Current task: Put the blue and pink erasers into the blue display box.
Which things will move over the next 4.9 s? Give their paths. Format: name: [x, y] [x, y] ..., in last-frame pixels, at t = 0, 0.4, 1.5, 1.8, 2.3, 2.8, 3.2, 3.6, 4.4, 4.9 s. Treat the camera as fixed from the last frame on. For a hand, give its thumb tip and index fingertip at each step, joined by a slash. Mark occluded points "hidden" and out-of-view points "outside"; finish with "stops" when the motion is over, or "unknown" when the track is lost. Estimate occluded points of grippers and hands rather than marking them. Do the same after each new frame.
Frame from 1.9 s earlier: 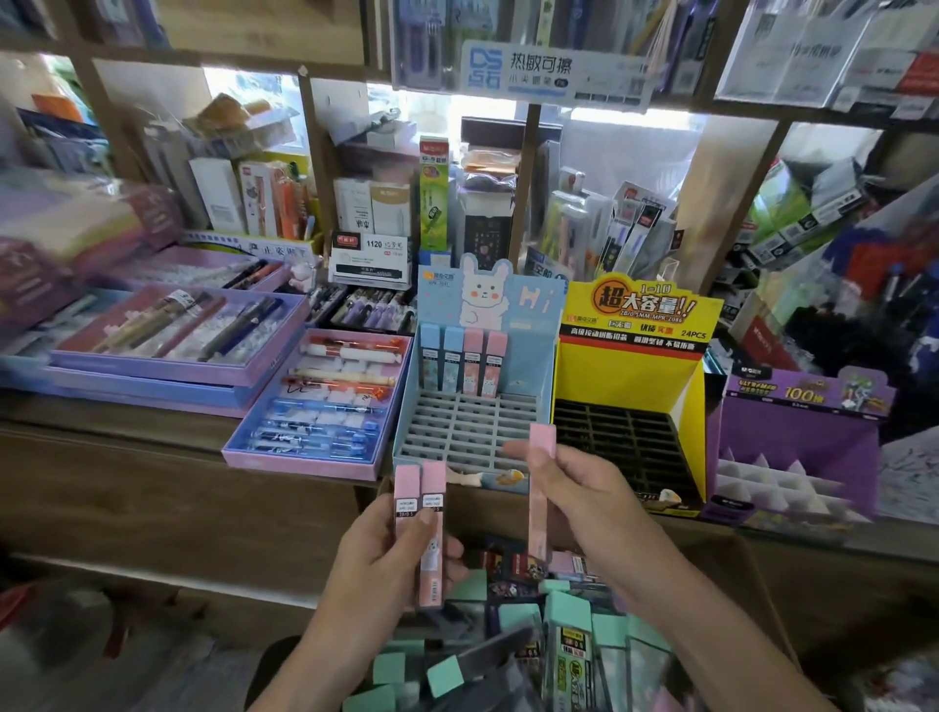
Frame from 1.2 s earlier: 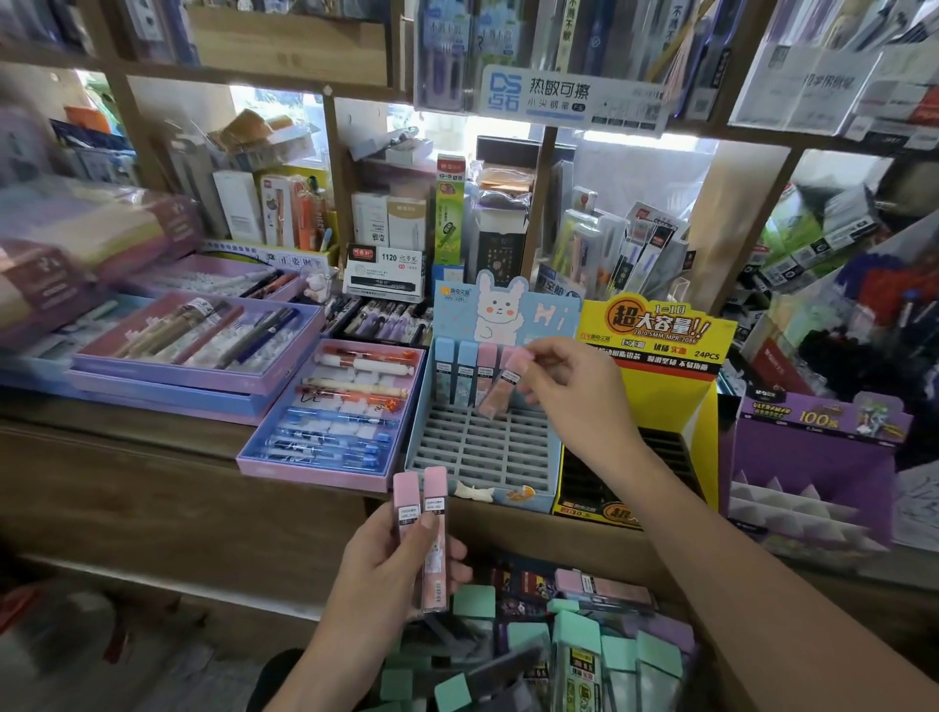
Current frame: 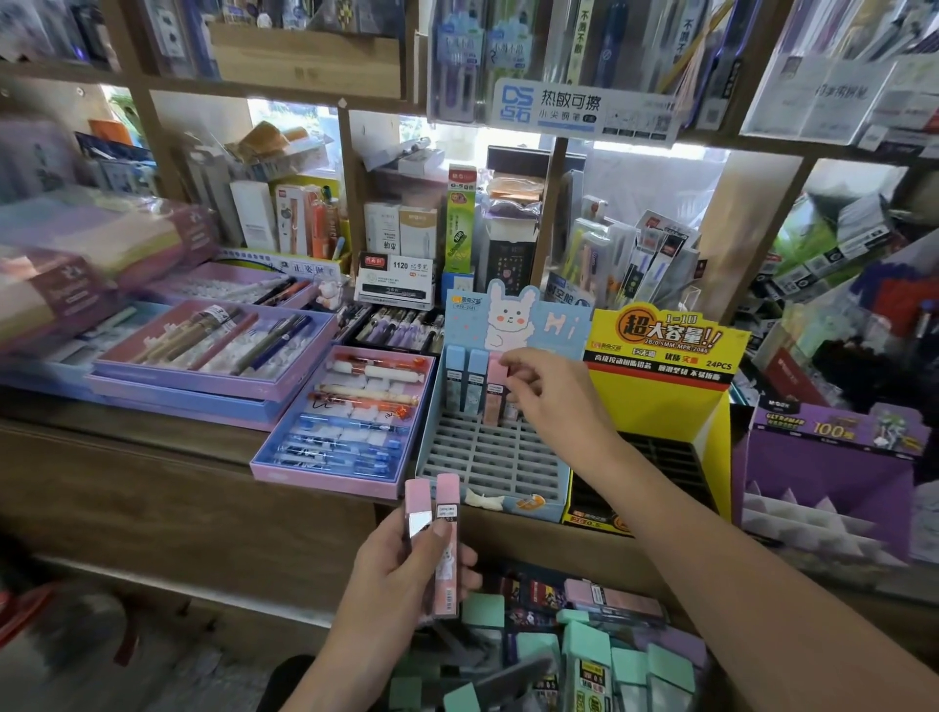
pink eraser stick: [446, 545] [449, 540] [538, 385] [525, 395] [514, 394] stops
pink eraser stick: [420, 529] [420, 527] [418, 539] [416, 540] [419, 541] [420, 540] [428, 496] [475, 403] [488, 400] [493, 401]
left hand: [443, 519]/[458, 526] [447, 515]/[461, 507] [432, 513]/[457, 519] [431, 514]/[457, 521] [431, 514]/[455, 519] [427, 508]/[453, 517] [432, 467]/[460, 479] [478, 388]/[499, 388] [478, 396]/[480, 381] [480, 400]/[482, 400]
right hand: [515, 377]/[500, 357] [468, 459]/[465, 449] [552, 364]/[556, 362] [538, 376]/[538, 373] [533, 378]/[516, 370] [551, 403]/[534, 367] [590, 591]/[578, 580] [586, 646]/[576, 612] [589, 642]/[574, 606] [590, 635]/[573, 598]

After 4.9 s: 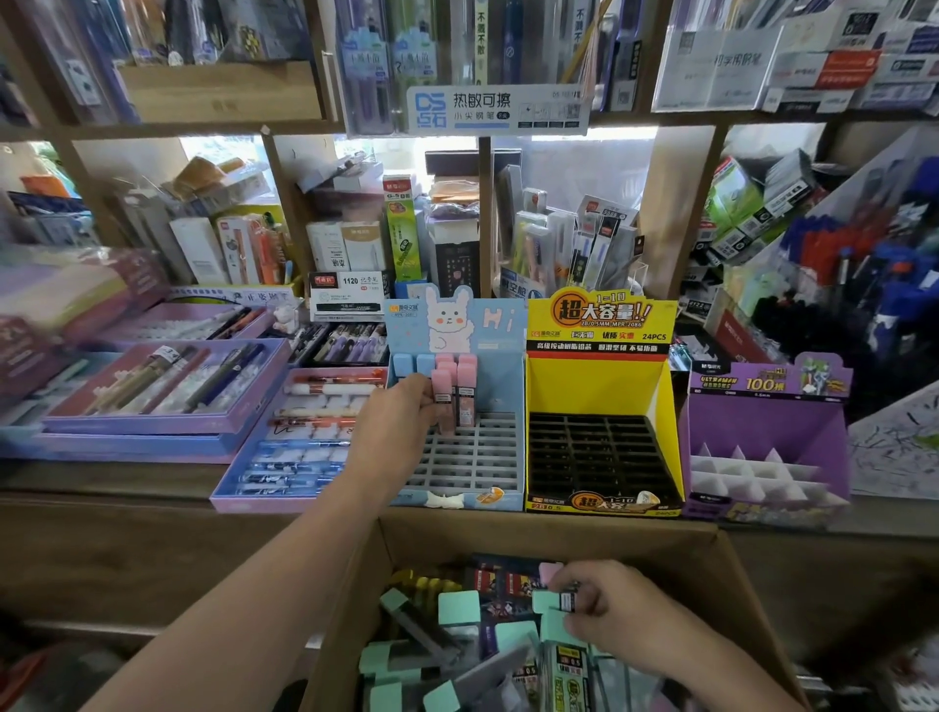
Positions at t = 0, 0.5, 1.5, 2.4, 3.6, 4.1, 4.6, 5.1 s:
pink eraser stick: [553, 574] [553, 574] [553, 574] [554, 610] [490, 563] [491, 516] [477, 420] [457, 398]
green eraser stick: hidden hidden [577, 603] hidden [468, 590] [431, 569] [405, 536] [402, 536]
blue eraser stick: hidden hidden hidden hidden [455, 635] [399, 558] [374, 529] [368, 533]
left hand: [431, 402]/[432, 402] [436, 488]/[441, 464] [466, 664]/[465, 596] [467, 663]/[459, 597] [466, 562]/[458, 592] [426, 539]/[435, 537] [402, 512]/[412, 508] [394, 507]/[412, 509]
right hand: [562, 616]/[545, 582] [554, 625]/[540, 578] [600, 620]/[590, 576] [574, 607]/[570, 597] [488, 587]/[489, 571] [502, 507]/[498, 515] [492, 402]/[490, 397] [468, 384]/[466, 383]

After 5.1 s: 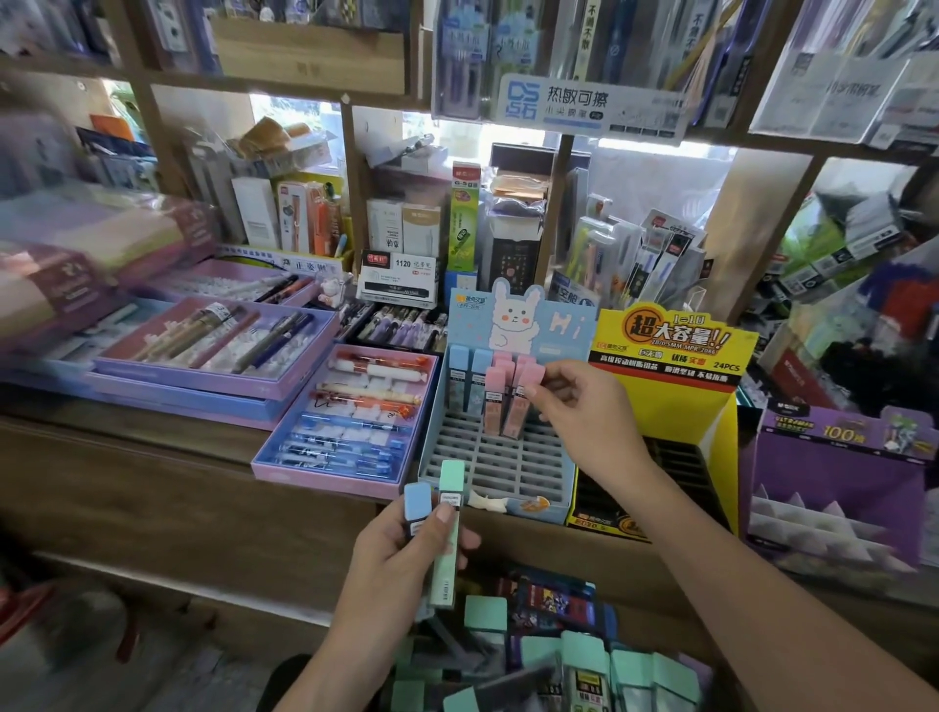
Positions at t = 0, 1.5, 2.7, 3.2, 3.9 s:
green eraser stick: [448, 533] [456, 536] [557, 395] [541, 394] [541, 394]
blue eraser stick: [418, 526] [421, 528] [421, 545] [420, 545] [425, 512]
left hand: [446, 503]/[464, 508] [459, 513]/[467, 516] [428, 501]/[457, 493] [423, 509]/[451, 493] [423, 472]/[448, 474]
right hand: [528, 387]/[526, 386] [468, 481]/[468, 478] [567, 374]/[566, 366] [558, 373]/[547, 363] [604, 573]/[594, 561]

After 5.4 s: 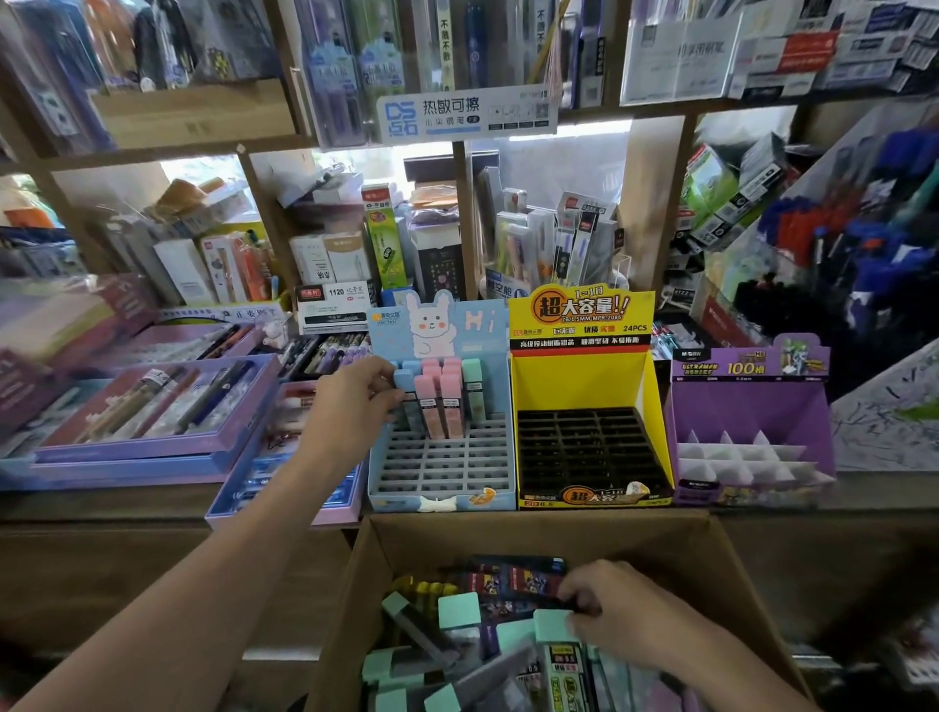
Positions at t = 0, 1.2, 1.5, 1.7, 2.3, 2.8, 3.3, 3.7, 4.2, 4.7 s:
green-capped eraser stick: hidden [483, 682] [483, 682] [483, 682] [464, 692] outside outside [480, 702] [509, 590] [474, 562]
green-capped eraser stick: hidden outside outside outside outside outside outside outside [536, 649] [484, 623]
green-capped eraser stick: hidden hidden hidden hidden hidden hidden hidden hidden [475, 617] [435, 574]
left hand: [391, 393]/[398, 382] [474, 657]/[471, 616] outside/[468, 676] outside/[467, 673] outside/[439, 690] outside/[461, 705] outside outside/[470, 682] [475, 648]/[469, 622] [471, 572]/[496, 574]
right hand: [561, 617]/[550, 596] [550, 666]/[540, 603] outside/[513, 669] outside/[515, 680] outside/[481, 668] outside/[501, 710] outside outside [514, 628]/[510, 642] [480, 583]/[455, 584]

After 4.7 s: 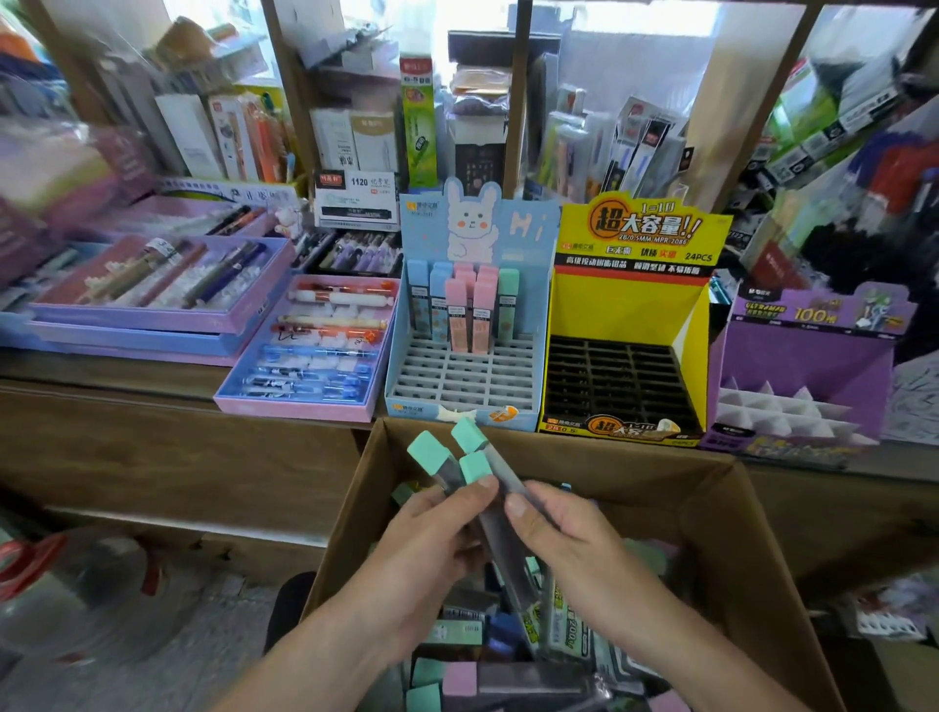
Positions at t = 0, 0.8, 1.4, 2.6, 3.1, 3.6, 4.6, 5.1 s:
green-capped eraser stick: [500, 473] [535, 473] [536, 341] [521, 295] [521, 294] [497, 242] stops
green-capped eraser stick: [499, 531] [399, 497] [395, 491] [395, 483] [399, 477] [410, 430] [512, 295] [518, 296]
green-capped eraser stick: [453, 480] [392, 430] [387, 421] [385, 414] [400, 404] [415, 487] [406, 433] [406, 433]
left hand: [492, 482]/[515, 488] [421, 435]/[436, 464] [402, 434]/[433, 458] [404, 436]/[433, 451] [409, 443]/[439, 446] [422, 453]/[432, 432] [406, 435]/[421, 434] [407, 442]/[421, 433]
right hand: [503, 494]/[473, 491] [535, 475]/[535, 428] [562, 320]/[567, 311] [539, 278]/[534, 262] [547, 276]/[532, 260] [443, 390]/[448, 397] [550, 278]/[546, 268] [540, 280]/[532, 271]

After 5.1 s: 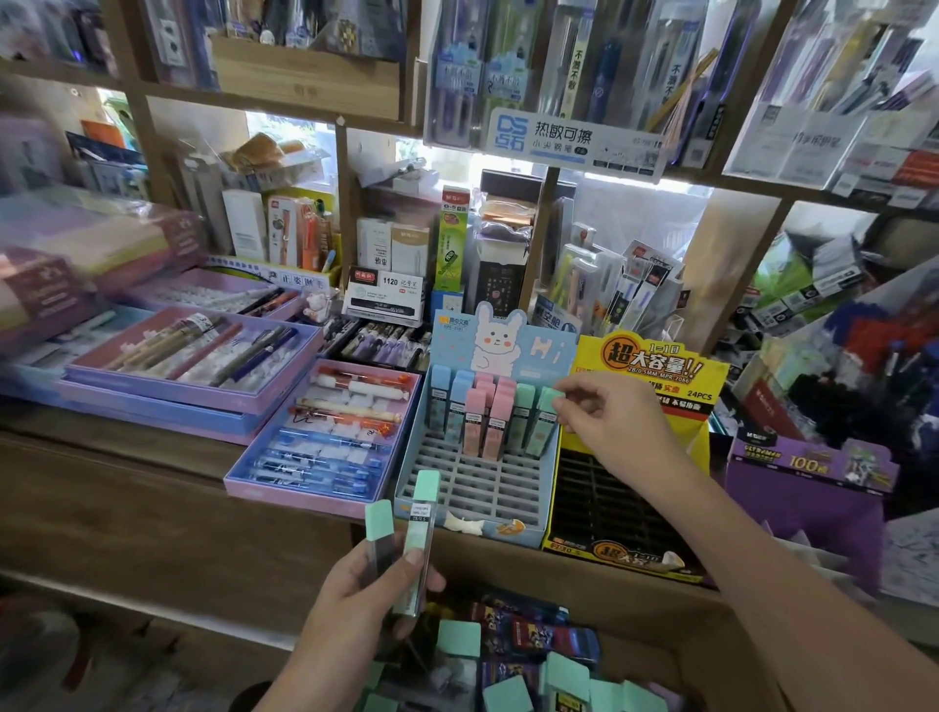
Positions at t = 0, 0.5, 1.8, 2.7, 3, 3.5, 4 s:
green-capped eraser stick: [541, 423] [521, 419] stops
green-capped eraser stick: [417, 543] [419, 543] [484, 506] [546, 425] [542, 423] [539, 426] [547, 428]
green-capped eraser stick: [381, 553] [384, 556] [391, 563] [391, 575] [391, 575] [394, 576] [402, 541]
left hand: [418, 554]/[431, 544] [422, 552]/[429, 541] [424, 557]/[435, 541] [407, 550]/[431, 555] [406, 549]/[433, 556] [404, 548]/[437, 552] [403, 508]/[431, 514]
right hand: [556, 401]/[549, 391] [539, 397]/[533, 393] [502, 465]/[505, 445] [559, 409]/[562, 395] [553, 412]/[552, 403] [557, 410]/[545, 394] [589, 615]/[580, 601]

